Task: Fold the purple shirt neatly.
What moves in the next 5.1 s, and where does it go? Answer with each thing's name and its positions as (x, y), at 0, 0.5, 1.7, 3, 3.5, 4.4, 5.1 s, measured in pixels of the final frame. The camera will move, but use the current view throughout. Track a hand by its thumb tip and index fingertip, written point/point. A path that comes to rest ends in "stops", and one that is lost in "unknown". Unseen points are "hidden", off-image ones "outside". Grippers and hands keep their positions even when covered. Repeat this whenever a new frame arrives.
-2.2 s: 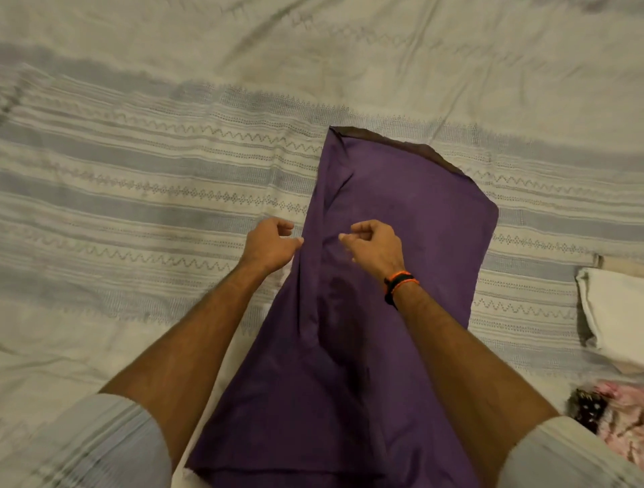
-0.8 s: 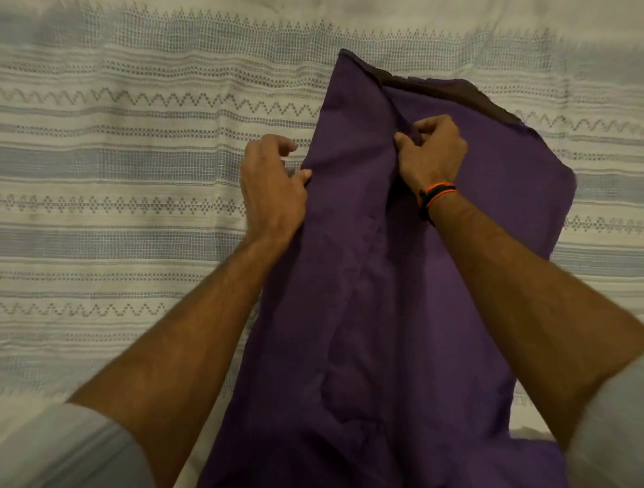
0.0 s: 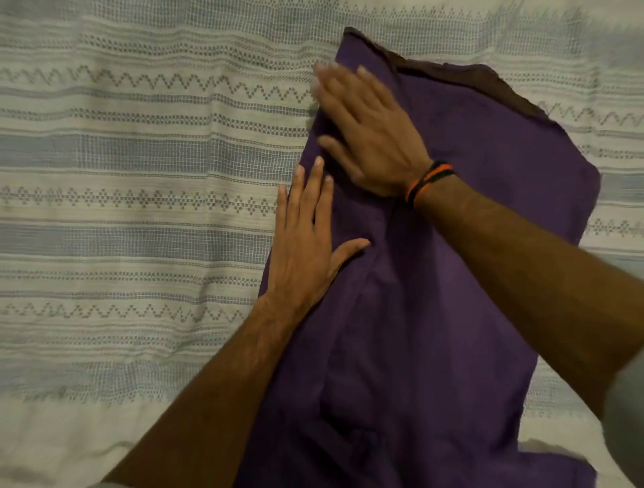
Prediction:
purple button-up shirt: (418, 282) (418, 282) (418, 282) (367, 333) (379, 355) (340, 336) (324, 316)
left hand: (369, 235)/(322, 176) (347, 282)/(314, 212) outside outside outside outside outside
right hand: (322, 135)/(322, 83) (349, 162)/(375, 106) outside/(552, 480) outside outside outside (297, 475)/(295, 410)

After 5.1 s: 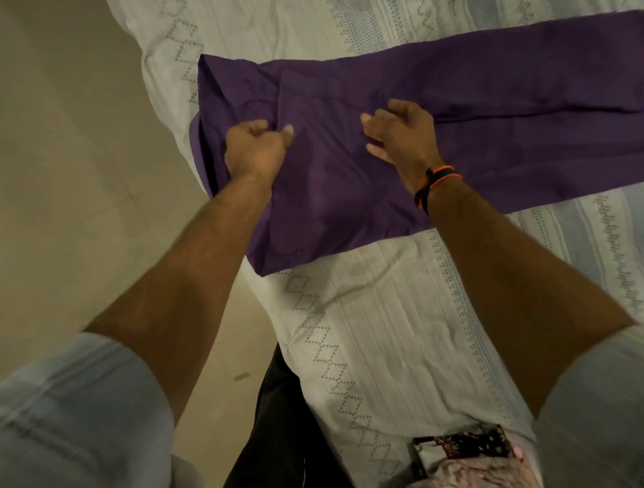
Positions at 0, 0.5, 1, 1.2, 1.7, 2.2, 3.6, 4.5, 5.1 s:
purple button-up shirt: (418, 136) (413, 141) (413, 141) (413, 141) (413, 141) (413, 141) (413, 141) (461, 141) (471, 149)
left hand: (288, 122)/(268, 127) (291, 210)/(250, 182) (329, 227)/(300, 154) (329, 232)/(289, 143) (328, 232)/(290, 141) (352, 239)/(325, 167) outside/(627, 131) (631, 187)/(628, 163) outside
right hand: (364, 117)/(387, 108) (341, 181)/(361, 145) (341, 143)/(371, 98) (340, 127)/(369, 82) (323, 153)/(344, 101) (374, 213)/(411, 169) outside (643, 166)/outside outside

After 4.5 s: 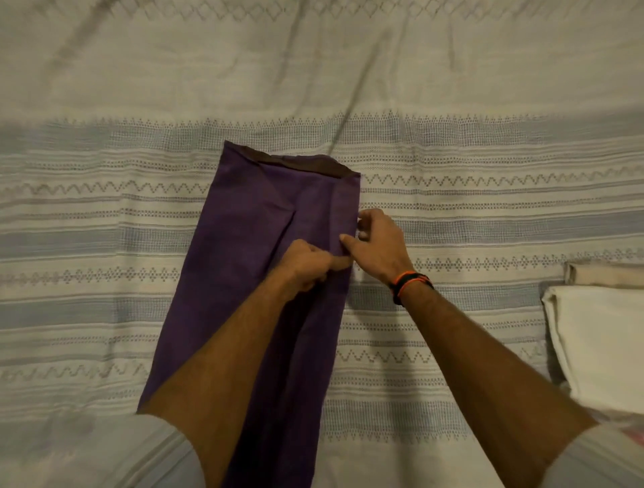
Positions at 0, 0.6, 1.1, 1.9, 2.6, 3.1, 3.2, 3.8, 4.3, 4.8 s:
purple button-up shirt: (262, 317) (273, 314) (275, 311) (269, 311) (259, 316) (246, 342) (240, 352) (221, 469) (228, 476) (229, 466)
left hand: (353, 260)/(330, 264) (341, 192)/(349, 214) (319, 190)/(293, 159) (290, 213)/(296, 193) (253, 175)/(236, 167) (233, 173)/(225, 156) (223, 195)/(218, 171) (146, 431)/(176, 410) (179, 473)/(204, 426) (192, 435)/(177, 424)
right hand: (341, 235)/(357, 217) (346, 202)/(351, 201) (360, 191)/(367, 192) (325, 226)/(351, 186) (327, 190)/(337, 189) (326, 197)/(329, 186) (318, 211)/(320, 202) (297, 450)/(273, 422) (245, 460)/(268, 396) (265, 458)/(265, 436)

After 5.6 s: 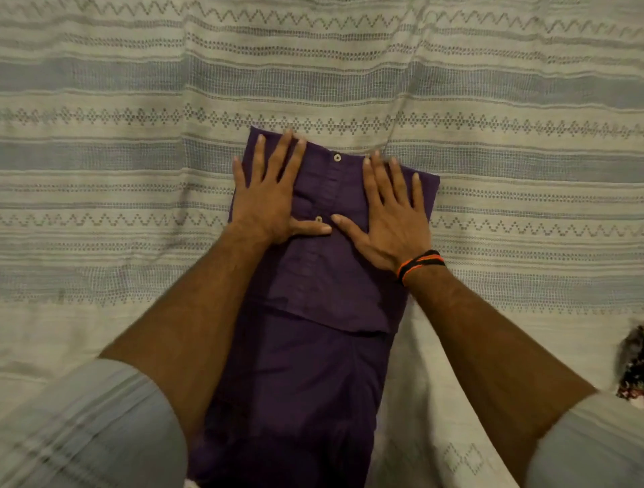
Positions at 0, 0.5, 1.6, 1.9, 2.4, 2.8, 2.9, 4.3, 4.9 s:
purple button-up shirt: (312, 302) (303, 309) (278, 440) (270, 457) (270, 440) (269, 432) (269, 432) (271, 429) (232, 474)
left hand: (332, 228)/(297, 140) (281, 140)/(244, 122) (191, 347)/(197, 338) (164, 463)/(190, 442) outside/(174, 476) (257, 426)/(242, 366) (267, 414)/(247, 349) (235, 381)/(225, 360) (145, 383)/(135, 340)
right hand: (338, 213)/(372, 161) (382, 183)/(403, 171) (387, 415)/(376, 402) outside outside (278, 459)/(318, 407) (269, 430)/(315, 381) (329, 421)/(348, 399) (372, 447)/(391, 414)

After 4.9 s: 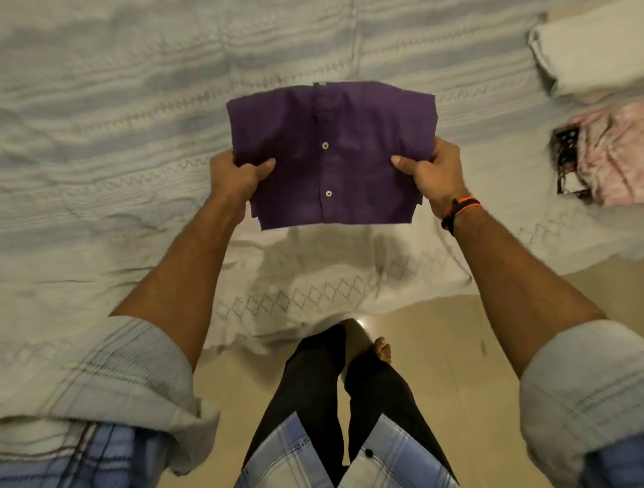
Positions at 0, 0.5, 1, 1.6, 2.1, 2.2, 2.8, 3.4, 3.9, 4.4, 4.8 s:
purple button-up shirt: (332, 156) (339, 252) (339, 248) (336, 246) (344, 252) (350, 251) (431, 260) (558, 307) outside outside outside
left hand: (275, 162)/(263, 149) (248, 294)/(276, 283) (289, 249)/(277, 256) (304, 247)/(292, 239) (302, 249)/(290, 234) (305, 248)/(293, 231) (379, 235)/(366, 206) (509, 278)/(468, 230) outside/(624, 253) outside outside
right hand: (394, 161)/(398, 143) (420, 272)/(400, 271) (384, 250)/(411, 245) (369, 239)/(383, 232) (387, 239)/(396, 226) (399, 238)/(409, 224) (509, 257)/(528, 238) outside outside outside outside

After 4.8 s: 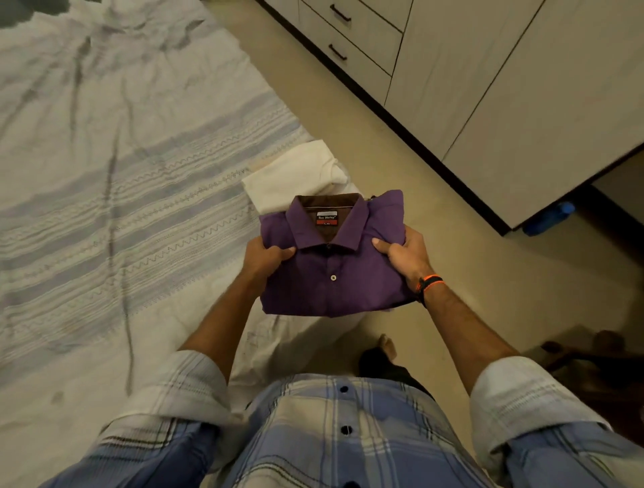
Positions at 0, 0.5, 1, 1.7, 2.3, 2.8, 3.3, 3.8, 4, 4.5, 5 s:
purple button-up shirt: (334, 257) (353, 234) (332, 209) (306, 178) (291, 170) stops
left hand: (295, 250)/(284, 238) (319, 241)/(303, 236) (302, 215)/(286, 215) (278, 184)/(266, 188) (263, 181)/(244, 188) (297, 185)/(265, 174) (296, 190)/(266, 180) (295, 179)/(265, 171) (303, 167)/(276, 162) (360, 149)/(333, 145) (443, 122)/(421, 122)
right hand: (372, 239)/(379, 227) (379, 205)/(380, 193) (355, 180)/(357, 172) (324, 152)/(327, 147) (313, 152)/(323, 146) (301, 178)/(304, 153) (299, 178)/(304, 157) (306, 158)/(307, 141) (311, 147)/(313, 130) (383, 133)/(382, 115) (472, 104)/(468, 98)

